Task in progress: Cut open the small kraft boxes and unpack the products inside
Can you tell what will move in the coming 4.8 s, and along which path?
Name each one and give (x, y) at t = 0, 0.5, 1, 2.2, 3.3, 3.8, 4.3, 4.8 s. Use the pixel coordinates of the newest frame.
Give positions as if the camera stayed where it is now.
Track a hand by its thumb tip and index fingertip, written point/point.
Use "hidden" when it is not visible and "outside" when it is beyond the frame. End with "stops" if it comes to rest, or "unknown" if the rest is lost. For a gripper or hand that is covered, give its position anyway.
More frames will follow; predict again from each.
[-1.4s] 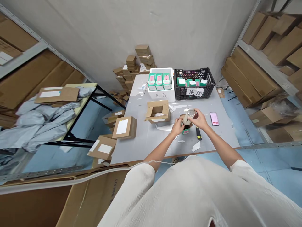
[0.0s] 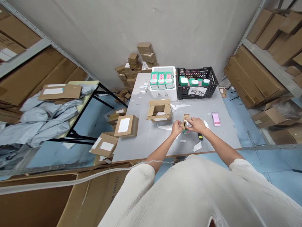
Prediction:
green and white product box: (187, 127) (187, 129) (187, 129) (189, 129) (188, 128) (193, 124) (197, 116) (202, 90)
left hand: (182, 129)/(181, 124) (182, 130)/(182, 125) (182, 129)/(182, 125) (187, 131)/(187, 127) (187, 133)/(187, 127) (189, 129)/(191, 124) (191, 123)/(191, 116) (189, 119)/(191, 115)
right hand: (187, 128)/(186, 119) (187, 131)/(187, 124) (187, 131)/(187, 124) (192, 131)/(190, 128) (191, 132)/(190, 129) (194, 129)/(194, 125) (197, 122)/(199, 118) (204, 98)/(207, 93)

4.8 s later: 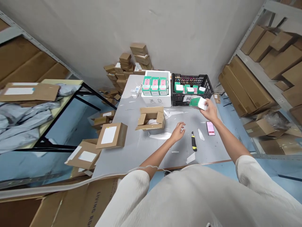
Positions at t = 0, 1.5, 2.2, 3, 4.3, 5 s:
green and white product box: (199, 103) (191, 83) (187, 87) (187, 90) stops
open kraft box: (151, 119) (151, 119) (151, 119) hidden (90, 124) hidden
right hand: (200, 109)/(204, 105) (191, 89)/(194, 84) (187, 96)/(186, 91) (168, 128)/(164, 120) (102, 123)/(105, 118) (119, 138)/(119, 135)

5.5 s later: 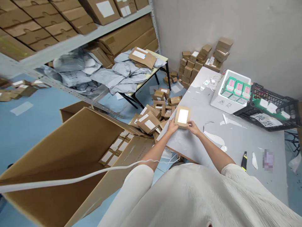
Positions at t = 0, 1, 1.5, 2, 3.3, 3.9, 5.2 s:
taped kraft box with white label: (183, 117) (230, 137) (230, 140) (225, 141) (230, 145) (233, 141) (231, 145)
left hand: (178, 125)/(177, 120) (221, 141)/(223, 137) (221, 144)/(218, 138) (222, 143)/(217, 134) (223, 140)/(221, 134) (225, 141)/(224, 137) (224, 140)/(221, 135)
right hand: (186, 127)/(187, 123) (235, 147)/(235, 146) (236, 143)/(235, 138) (234, 138)/(234, 135) (242, 150)/(243, 146) (245, 149)/(248, 143) (245, 151)/(242, 149)

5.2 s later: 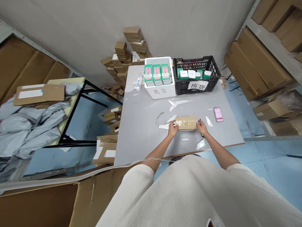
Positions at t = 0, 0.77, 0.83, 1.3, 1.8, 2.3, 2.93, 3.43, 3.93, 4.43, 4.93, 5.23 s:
taped kraft box with white label: (186, 123) (187, 120) (186, 120) (178, 122) (187, 118) (179, 120) (185, 124) stops
yellow and black utility knife: (202, 134) (202, 134) (202, 134) (202, 134) (202, 134) (202, 134) (202, 134) (203, 126) (195, 125) (182, 125) (178, 126) (179, 126)

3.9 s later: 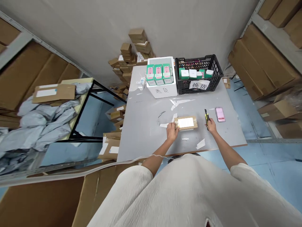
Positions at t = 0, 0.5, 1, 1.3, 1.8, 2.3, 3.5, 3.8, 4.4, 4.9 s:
yellow and black utility knife: (193, 125) (177, 124) (172, 126) (173, 125) (178, 124) (181, 125) (210, 126) (210, 123) (208, 124) (208, 125)
left hand: (178, 128)/(177, 124) (179, 134)/(184, 127) (179, 134)/(184, 127) (180, 134)/(184, 127) (180, 134)/(184, 126) (180, 133)/(183, 126) (191, 129)/(192, 124) stops

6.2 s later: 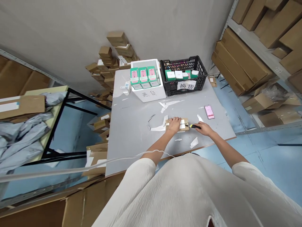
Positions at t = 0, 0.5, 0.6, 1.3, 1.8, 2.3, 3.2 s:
taped kraft box with white label: (177, 125) (177, 125) (178, 125) (178, 126) (177, 126) (183, 122) (177, 125)
yellow and black utility knife: (194, 127) (195, 123) (196, 123) (196, 119) (187, 118) (195, 124) (192, 121)
left hand: (179, 124)/(181, 120) (178, 125)/(181, 119) (177, 125)/(181, 119) (178, 132)/(177, 123) (178, 132)/(176, 127) (189, 129)/(183, 119) (176, 131)/(181, 124)
right hand: (196, 128)/(193, 125) (198, 126)/(196, 122) (197, 126)/(195, 122) (197, 121)/(196, 118) (187, 120)/(186, 119) (191, 124)/(191, 124) (194, 122)/(193, 123)

